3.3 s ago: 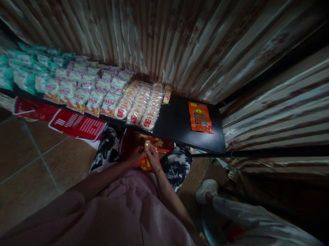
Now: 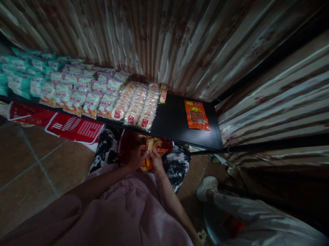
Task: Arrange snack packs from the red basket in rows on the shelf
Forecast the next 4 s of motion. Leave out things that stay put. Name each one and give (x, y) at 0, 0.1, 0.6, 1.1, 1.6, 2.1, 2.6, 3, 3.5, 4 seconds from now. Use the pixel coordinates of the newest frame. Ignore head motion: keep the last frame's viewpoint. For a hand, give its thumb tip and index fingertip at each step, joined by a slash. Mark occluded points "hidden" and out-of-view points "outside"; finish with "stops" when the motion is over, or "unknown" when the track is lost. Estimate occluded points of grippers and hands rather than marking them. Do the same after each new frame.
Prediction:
small yellow snack pack: (150, 146) (149, 145) (146, 145) (148, 145) (148, 143) (149, 138) (159, 132) (165, 127) (165, 119) (166, 113)
left hand: (146, 152)/(146, 148) (146, 152)/(147, 148) (143, 148)/(146, 150) (146, 150)/(149, 151) (145, 147)/(147, 146) (149, 143)/(150, 145) (159, 139)/(156, 140) (162, 136)/(163, 134) (162, 131)/(166, 125) (166, 123)/(167, 118)
right hand: (148, 152)/(148, 147) (148, 152)/(149, 146) (150, 151)/(150, 146) (152, 150)/(152, 147) (154, 148)/(152, 146) (155, 144)/(154, 142) (161, 140)/(161, 135) (164, 133)/(165, 130) (167, 125)/(168, 122) (168, 119)/(168, 116)

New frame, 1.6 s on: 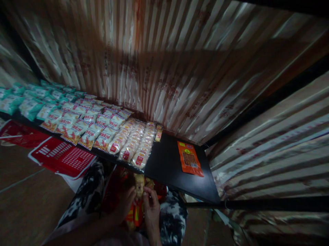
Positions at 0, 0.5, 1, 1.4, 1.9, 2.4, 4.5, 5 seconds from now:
small yellow snack pack: (139, 185) (141, 180) (152, 174) (158, 169) (158, 160) (160, 153) (158, 138) (157, 138)
left hand: (135, 191)/(137, 188) (140, 185)/(141, 188) (151, 182)/(148, 182) (155, 179)/(156, 176) (154, 172)/(159, 166) (160, 163)/(161, 157) (163, 149)/(164, 143) (162, 148)/(162, 143)
right hand: (145, 193)/(143, 190) (147, 188)/(145, 185) (153, 184)/(154, 177) (157, 175)/(158, 171) (161, 165)/(161, 161) (162, 159)/(161, 155) (159, 144)/(159, 141) (155, 143)/(157, 142)

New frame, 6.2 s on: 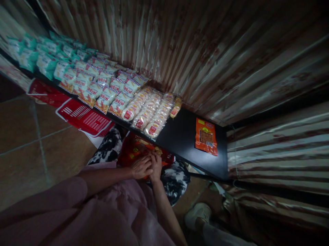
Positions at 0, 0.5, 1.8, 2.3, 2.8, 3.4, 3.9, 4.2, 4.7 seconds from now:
orange snack pouch: (144, 176) (142, 165) (143, 166) (146, 166) (144, 165) (144, 168) stops
left hand: (153, 170)/(154, 165) (142, 162)/(139, 153) (138, 159)/(136, 153) (139, 160)/(136, 151) (139, 158)/(137, 154) (145, 156)/(146, 158) (146, 160)/(148, 162) (145, 159)/(147, 160) (145, 163)/(146, 163)

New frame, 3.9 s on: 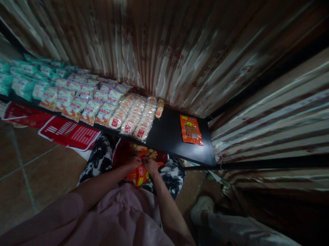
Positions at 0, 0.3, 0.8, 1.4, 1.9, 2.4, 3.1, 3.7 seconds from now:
left hand: (141, 164)/(143, 165) (140, 163)/(142, 163) (141, 166)/(141, 167) (136, 159)/(138, 161) (139, 153)/(139, 153) (140, 152)/(141, 154) (142, 152)/(142, 152) (142, 152)/(144, 150)
right hand: (145, 161)/(143, 160) (145, 162)/(142, 159) (144, 165)/(140, 162) (147, 162)/(144, 154) (140, 160)/(141, 153) (143, 156)/(143, 154) (148, 156)/(144, 155) (145, 156)/(147, 151)

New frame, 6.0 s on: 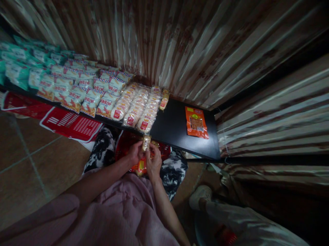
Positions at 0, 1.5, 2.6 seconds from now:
small yellow snack pack: (146, 143) (154, 142) (156, 143)
left hand: (144, 142)/(146, 143) (150, 145)/(150, 144) (152, 147)/(149, 144)
right hand: (149, 150)/(149, 145) (155, 150)/(158, 142) (159, 146)/(163, 140)

